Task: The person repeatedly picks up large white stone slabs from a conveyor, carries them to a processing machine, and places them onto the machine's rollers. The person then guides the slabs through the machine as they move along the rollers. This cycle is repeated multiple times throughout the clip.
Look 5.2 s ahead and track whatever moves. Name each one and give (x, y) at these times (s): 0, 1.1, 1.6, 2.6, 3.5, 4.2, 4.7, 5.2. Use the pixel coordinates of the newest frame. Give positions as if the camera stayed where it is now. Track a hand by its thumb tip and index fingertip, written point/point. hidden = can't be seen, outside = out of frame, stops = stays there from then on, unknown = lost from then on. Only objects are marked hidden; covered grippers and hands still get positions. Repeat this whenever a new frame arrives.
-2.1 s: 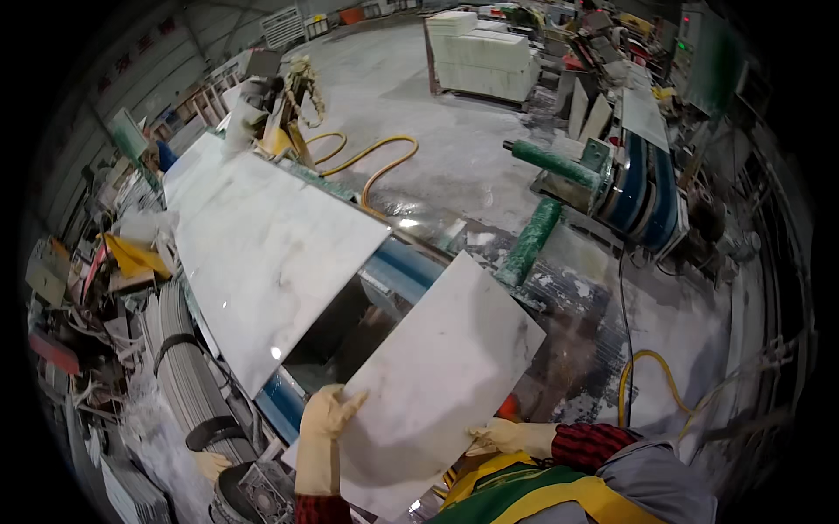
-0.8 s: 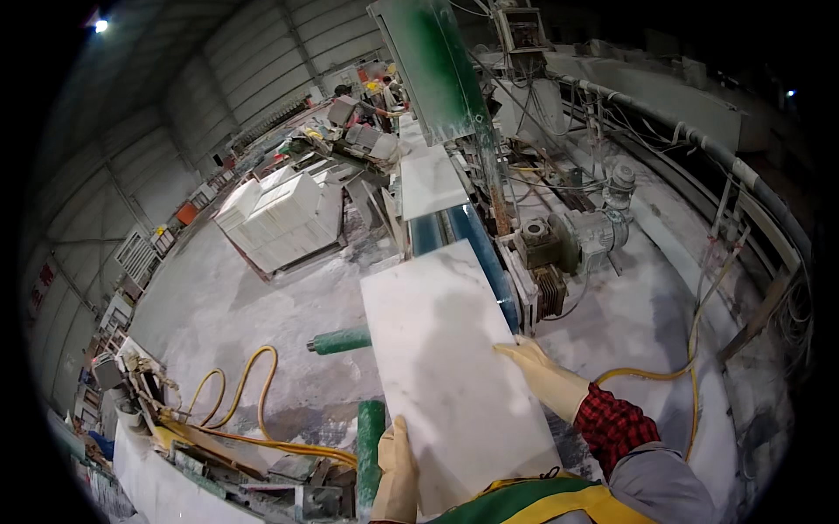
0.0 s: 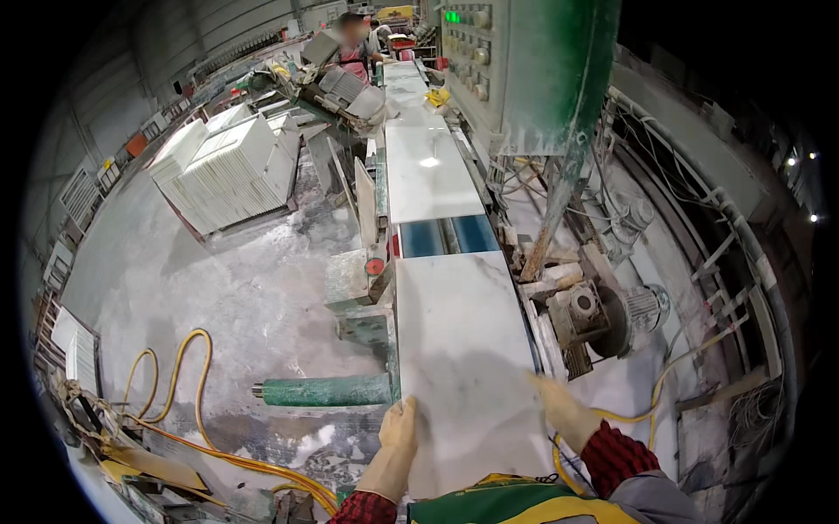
white marble slab: (465, 367) (459, 303) (458, 305) (460, 287) (457, 286) (455, 297) stops
left hand: (413, 402)/(410, 404) (416, 419)/(424, 426) (416, 420)/(425, 423) (411, 397)/(420, 403) (432, 394)/(446, 401) (373, 496)/(396, 492) outside outside
right hand: (529, 399)/(520, 390) (521, 411)/(508, 417) (520, 406)/(509, 417) (515, 382)/(504, 400) (505, 374)/(489, 397) (451, 430)/(455, 450) (452, 509)/(464, 516) outside

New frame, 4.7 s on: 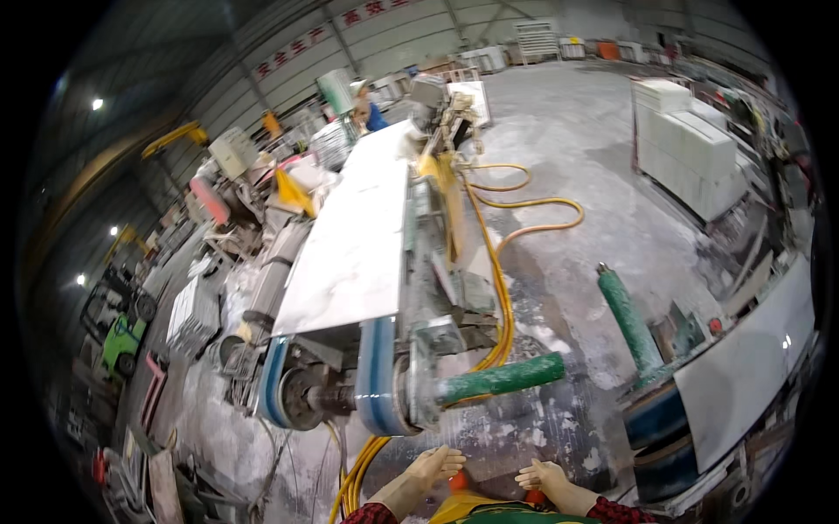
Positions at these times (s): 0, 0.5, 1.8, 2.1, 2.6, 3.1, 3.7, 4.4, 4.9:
left hand: (445, 446)/(458, 454) (337, 461)/(350, 461) (278, 396)/(272, 388) (296, 360)/(290, 347) (298, 357)/(291, 344) (297, 357)/(291, 343) (296, 360)/(290, 346) stops
right hand: (534, 458)/(520, 471) (406, 442)/(411, 456) (400, 338)/(401, 317) (401, 338)/(402, 318) (393, 340)/(397, 322) (401, 333)/(406, 322) (395, 332)/(395, 317) stops

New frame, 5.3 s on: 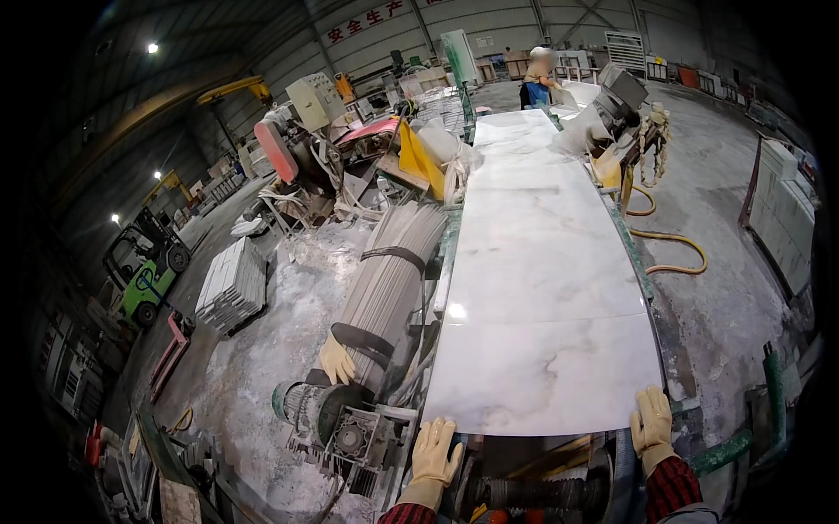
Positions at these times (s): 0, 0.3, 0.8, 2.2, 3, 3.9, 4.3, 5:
left hand: (460, 445)/(452, 424) (460, 446)/(452, 425) (459, 448)/(452, 429) (458, 455)/(450, 434) (457, 459)/(449, 438) (456, 463)/(448, 441) (454, 465)/(445, 445) (453, 467)/(445, 448)
right hand: (637, 416)/(643, 396) (638, 418)/(643, 396) (637, 421)/(643, 398) (637, 427)/(644, 405) (637, 431)/(644, 410) (637, 435)/(644, 415) (638, 437)/(644, 418) (638, 439)/(645, 422)

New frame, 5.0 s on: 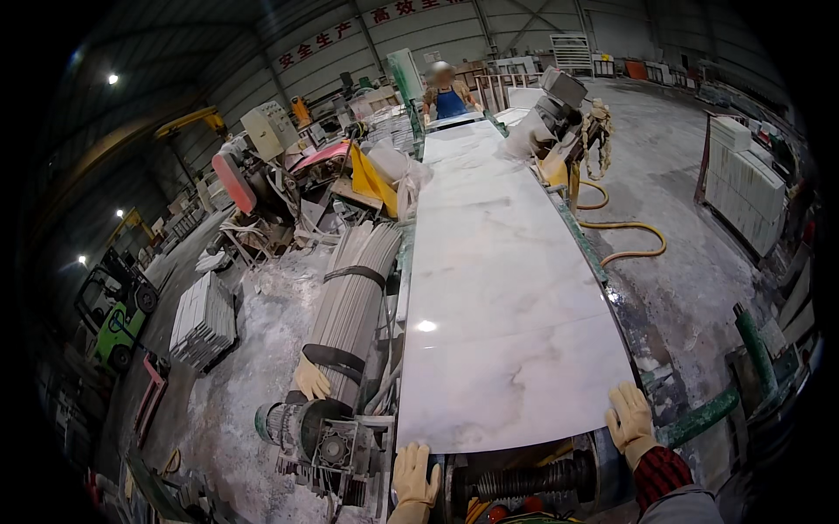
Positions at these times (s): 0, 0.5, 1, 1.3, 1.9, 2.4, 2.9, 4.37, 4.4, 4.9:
white marble slab with brown veins: (514, 386) (514, 386) (514, 386) (514, 386) (514, 386) (514, 386) (523, 399) (636, 459) (651, 452) (764, 447)
left hand: (437, 467)/(425, 449) (437, 470)/(426, 453) (436, 471)/(426, 456) (436, 472)/(426, 459) (437, 477)/(425, 459) (434, 476)/(423, 458) (454, 483)/(451, 464) (532, 461)/(515, 454) (547, 459)/(531, 452) (714, 442)/(699, 448)
right hand: (613, 412)/(616, 395) (614, 415)/(617, 399) (615, 416)/(618, 401) (615, 418)/(618, 402) (616, 421)/(618, 406) (615, 424)/(619, 411) (533, 459)/(526, 453) (608, 517)/(601, 515) (624, 511)/(618, 509) unknown

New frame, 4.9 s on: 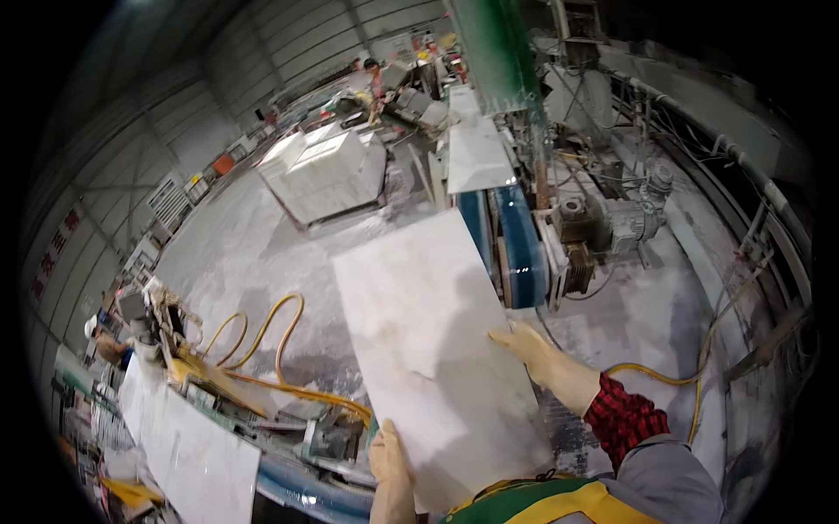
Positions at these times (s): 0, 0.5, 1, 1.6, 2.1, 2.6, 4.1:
white marble slab with brown veins: (435, 356) (495, 298) (492, 257) (489, 236) (489, 235) (487, 225) (495, 217)
left hand: (386, 421)/(396, 426) (449, 331)/(447, 340) (453, 297)/(448, 303) (455, 272)/(444, 269) (456, 268)/(445, 265) (456, 265)/(445, 262) (434, 259)/(431, 263)
right hand: (491, 333)/(485, 332) (541, 297)/(551, 298) (539, 297)/(540, 287) (533, 296)/(532, 300) (537, 295)/(534, 301) (533, 281)/(531, 287) (484, 271)/(482, 268)

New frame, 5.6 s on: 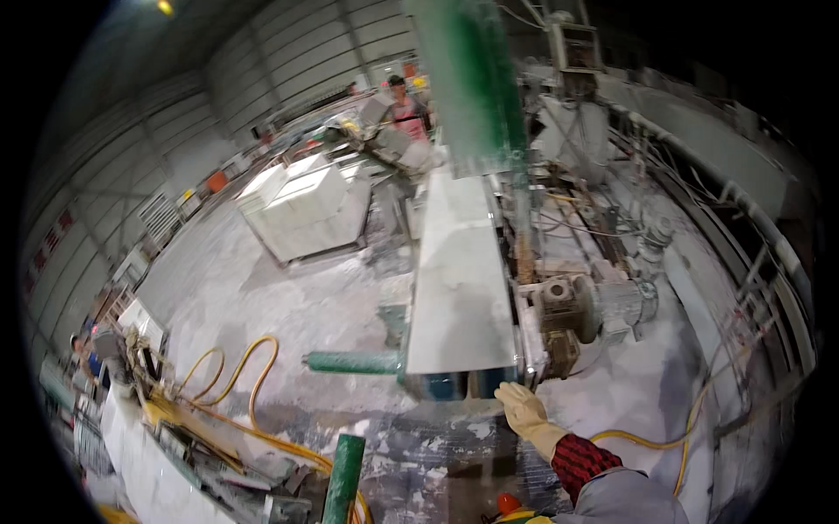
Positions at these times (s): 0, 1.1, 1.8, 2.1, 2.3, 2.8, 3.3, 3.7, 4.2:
left hand: (325, 505)/(315, 497) outside outside outside outside outside outside outside outside
right hand: (507, 403)/(498, 396) outside outside outside outside outside outside outside outside

